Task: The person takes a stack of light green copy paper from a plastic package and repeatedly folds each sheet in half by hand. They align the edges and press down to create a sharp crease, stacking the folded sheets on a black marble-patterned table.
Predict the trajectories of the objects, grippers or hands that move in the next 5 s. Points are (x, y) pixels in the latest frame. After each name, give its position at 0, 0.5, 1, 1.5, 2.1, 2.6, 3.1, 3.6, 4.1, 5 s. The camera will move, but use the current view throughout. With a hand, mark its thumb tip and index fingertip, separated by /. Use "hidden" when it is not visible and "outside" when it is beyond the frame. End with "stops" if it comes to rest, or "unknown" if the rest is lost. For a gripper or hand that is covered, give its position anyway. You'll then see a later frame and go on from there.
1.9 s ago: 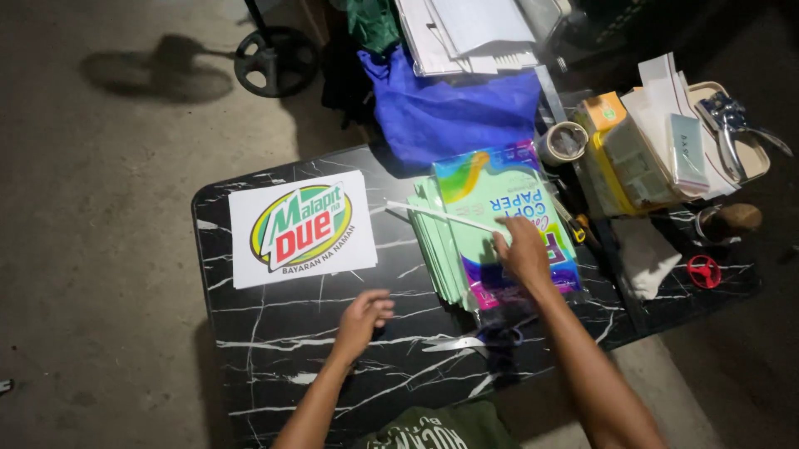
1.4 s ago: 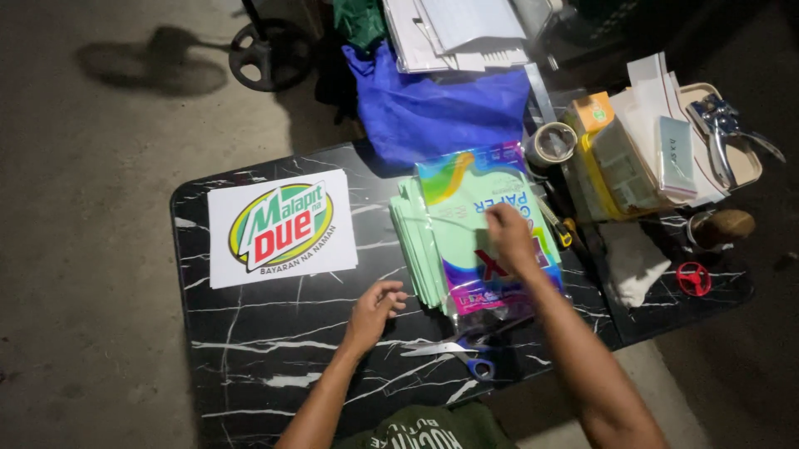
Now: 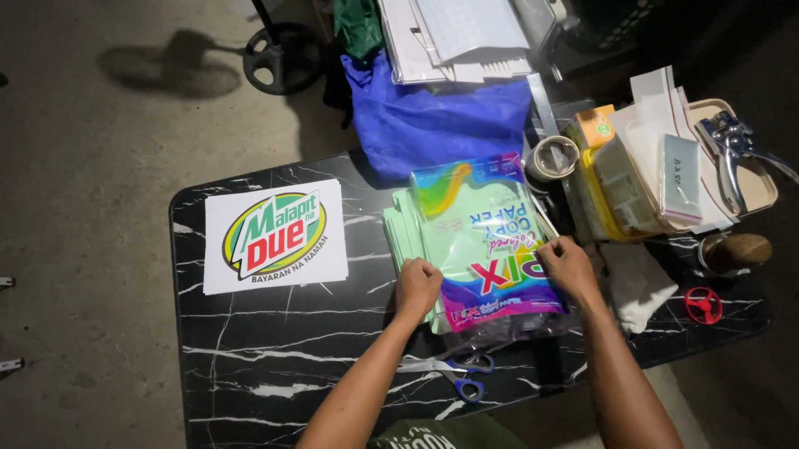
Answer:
PIX copy paper plastic package: (486, 247) (484, 244) (373, 273) (275, 286) (279, 288) (268, 281) stops
stack of light green paper: hidden hidden (471, 250) (471, 250) (459, 251) (478, 263) (459, 251) (458, 250) (438, 214) (474, 223)
left hand: (437, 270)/(431, 275) (444, 259)/(434, 254) (337, 302)/(335, 280) (254, 325)/(251, 308) (245, 321)/(232, 312) (339, 312)/(339, 297) (436, 332)/(436, 306) (439, 334)/(436, 307) (374, 272)/(328, 235) (412, 239)/(413, 216)
right hand: (542, 247)/(547, 251) (529, 253)/(526, 248) (429, 272)/(437, 253) (494, 252)/(522, 233) (494, 280)/(535, 263) (532, 254)/(521, 237) (485, 204)/(468, 189) (470, 228)/(468, 204) (527, 222)/(513, 205) (508, 227)/(512, 209)

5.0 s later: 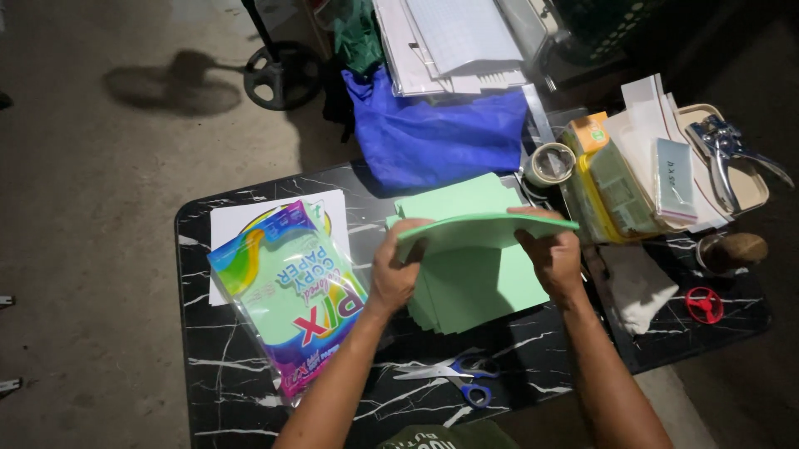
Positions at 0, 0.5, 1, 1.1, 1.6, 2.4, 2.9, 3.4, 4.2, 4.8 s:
stack of light green paper: (484, 229) (485, 229) (457, 230) (428, 241) (370, 286) (372, 289) (424, 287) (431, 285) (468, 278) (487, 249)
batch of light green sheets: (474, 268) (474, 268) (474, 268) (474, 268) (476, 248) (476, 246) (503, 261) hidden hidden hidden
left hand: (423, 247)/(424, 224) (417, 252)/(421, 228) (406, 255)/(401, 275) (385, 262)/(378, 268) (338, 312)/(338, 304) (338, 317)/(338, 303) (383, 293)/(386, 280) (381, 283)/(376, 270) (408, 258)/(413, 248) (420, 270)/(421, 242)
right hand: (516, 234)/(519, 216) (523, 227)/(529, 214) (504, 238)/(505, 229) (529, 231)/(522, 226) (495, 287)/(539, 266) (511, 285)/(531, 287) (498, 298)/(511, 280) (481, 288)/(483, 293) (507, 264)/(506, 248) (527, 254)/(545, 223)

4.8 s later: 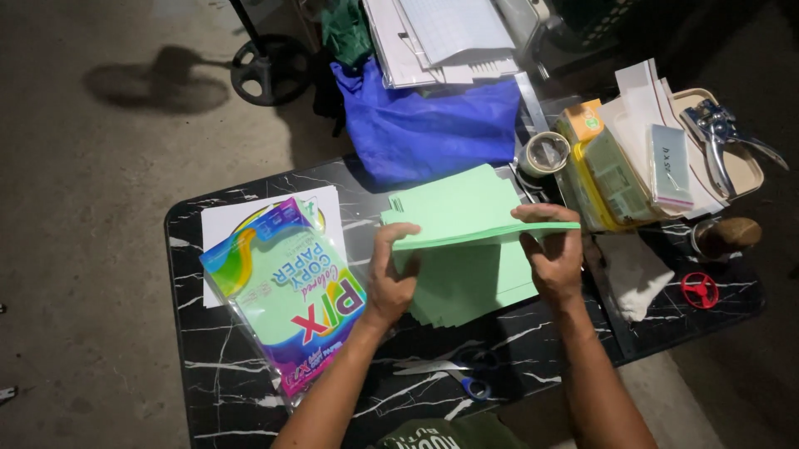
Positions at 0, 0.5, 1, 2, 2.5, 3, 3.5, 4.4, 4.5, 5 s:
stack of light green paper: (481, 237) (478, 230) (478, 234) (464, 234) (352, 285) (331, 317) (403, 273) (426, 267) (441, 263) (478, 248)
batch of light green sheets: (472, 274) (472, 274) (472, 274) (472, 274) (472, 274) (430, 246) (467, 172) hidden hidden hidden
left hand: (414, 261)/(414, 233) (423, 262)/(414, 238) (421, 252)/(416, 243) (412, 256)/(403, 240) (322, 317)/(318, 306) (307, 352)/(301, 335) (369, 299)/(369, 284) (389, 280)/(382, 265) (395, 279)/(389, 260) (422, 264)/(414, 241)
right hand: (521, 241)/(538, 209) (524, 235)/(536, 220) (526, 235)/(548, 191) (492, 244)/(494, 229) (474, 219)/(468, 185) (475, 234)/(460, 198) (560, 152)/(550, 139) (471, 260)/(493, 229) (477, 252)/(498, 217) (506, 247)/(516, 219)

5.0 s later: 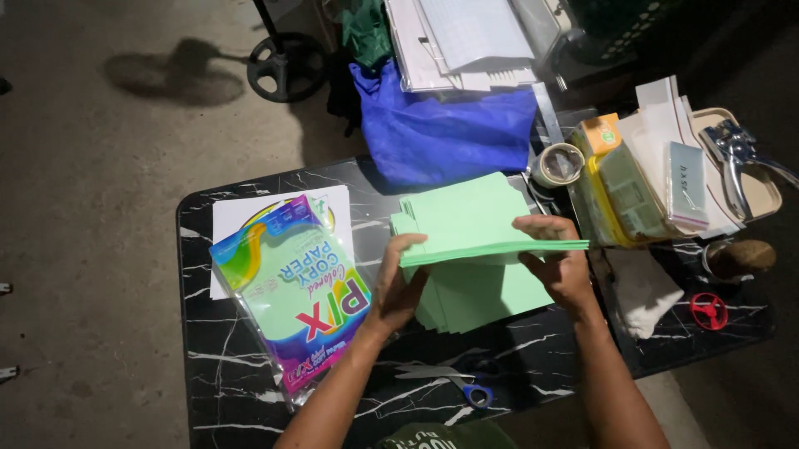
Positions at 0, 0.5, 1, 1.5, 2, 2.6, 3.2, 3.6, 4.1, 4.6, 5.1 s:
stack of light green paper: (487, 252) (483, 243) (475, 242) (350, 382) (313, 414) (330, 398) (429, 316) (471, 258) (470, 253) (472, 249) (571, 268)
left hand: (430, 265)/(424, 241) (425, 258)/(417, 236) (407, 268)/(408, 249) (302, 422)/(284, 413) (277, 448)/(257, 441) (289, 430)/(288, 423) (390, 326)/(386, 311) (439, 263)/(426, 262) (447, 264)/(424, 258) (441, 265)/(422, 260) (436, 389)/(437, 364)
right hand: (514, 253)/(527, 226) (528, 253)/(537, 232) (519, 256)/(525, 249) (410, 377)/(408, 361) (368, 405)/(365, 392) (369, 394)/(373, 383) (471, 315)/(472, 299) (499, 252)/(511, 249) (500, 248)/(519, 237) (501, 238)/(500, 234) (620, 284)/(619, 268)

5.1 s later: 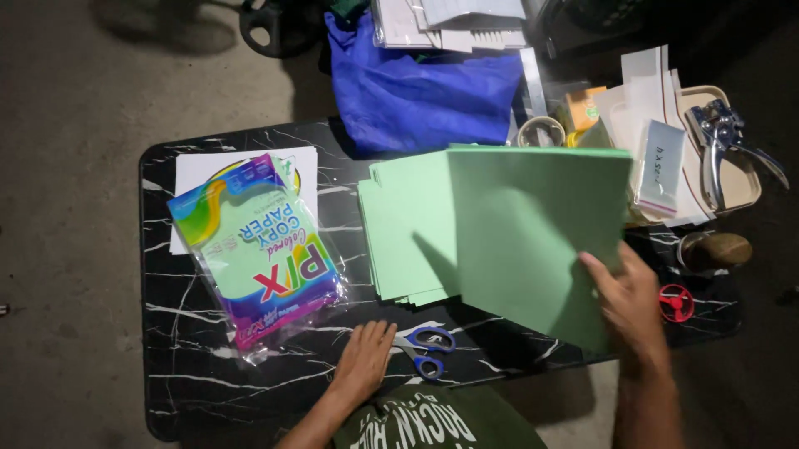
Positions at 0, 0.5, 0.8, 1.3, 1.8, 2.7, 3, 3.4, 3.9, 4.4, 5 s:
blue-handled scissors: (409, 344) (379, 252) (326, 182) (329, 175) stops
stack of light green paper: (537, 239) (587, 261) (560, 266) (483, 289) (403, 311) (397, 348) (403, 349) (410, 359) (398, 365) (408, 379) (372, 393)
left hand: (389, 350)/(392, 325) (350, 279)/(342, 267) (335, 202)/(323, 191) (383, 313)/(371, 250) (338, 329)/(327, 326) (329, 388)/(324, 373) (346, 382)/(338, 369) (350, 382)/(346, 367) (341, 370)/(348, 354) (343, 362)/(346, 342) (271, 320)/(266, 318)
right hand: (583, 259)/(585, 243) (652, 306)/(651, 281) (630, 312)/(626, 290) (543, 324)/(537, 304) (479, 350)/(469, 339) (439, 352)/(445, 338) (441, 349)/(447, 342) (444, 351)/(447, 346) (456, 383)/(437, 340) (453, 394)/(424, 341) (425, 419)/(420, 407)

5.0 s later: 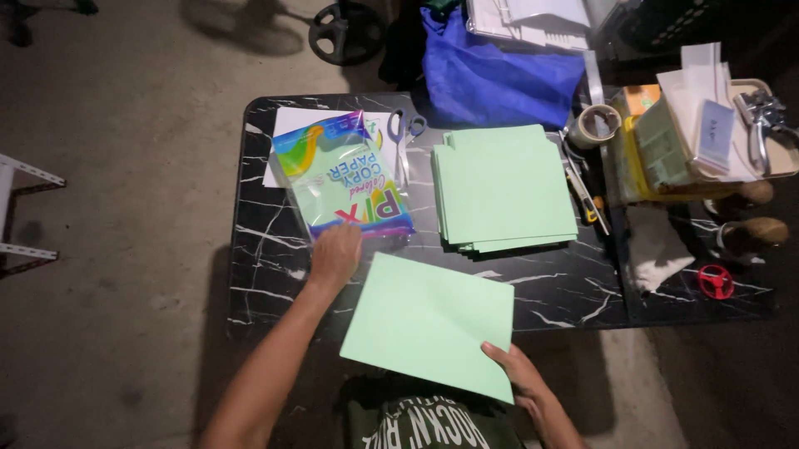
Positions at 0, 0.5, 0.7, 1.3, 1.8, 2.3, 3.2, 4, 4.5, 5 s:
stack of light green paper: (432, 326) (417, 292) (416, 288) (409, 274) (389, 249) (356, 201) hidden hidden hidden hidden
left hand: (356, 241)/(355, 236) (331, 249)/(330, 247) (329, 258)/(328, 260) (349, 267)/(347, 264) (352, 273)/(351, 270) (355, 272)/(352, 266) (372, 275)/(362, 271) (500, 264)/(490, 236) stops
right hand: (484, 346)/(475, 342) (456, 321)/(452, 311) (448, 321)/(445, 310) (424, 310)/(423, 300) (392, 278)/(388, 271) (372, 247)/(370, 240) (404, 273)/(398, 273) (475, 173)/(479, 144) stops

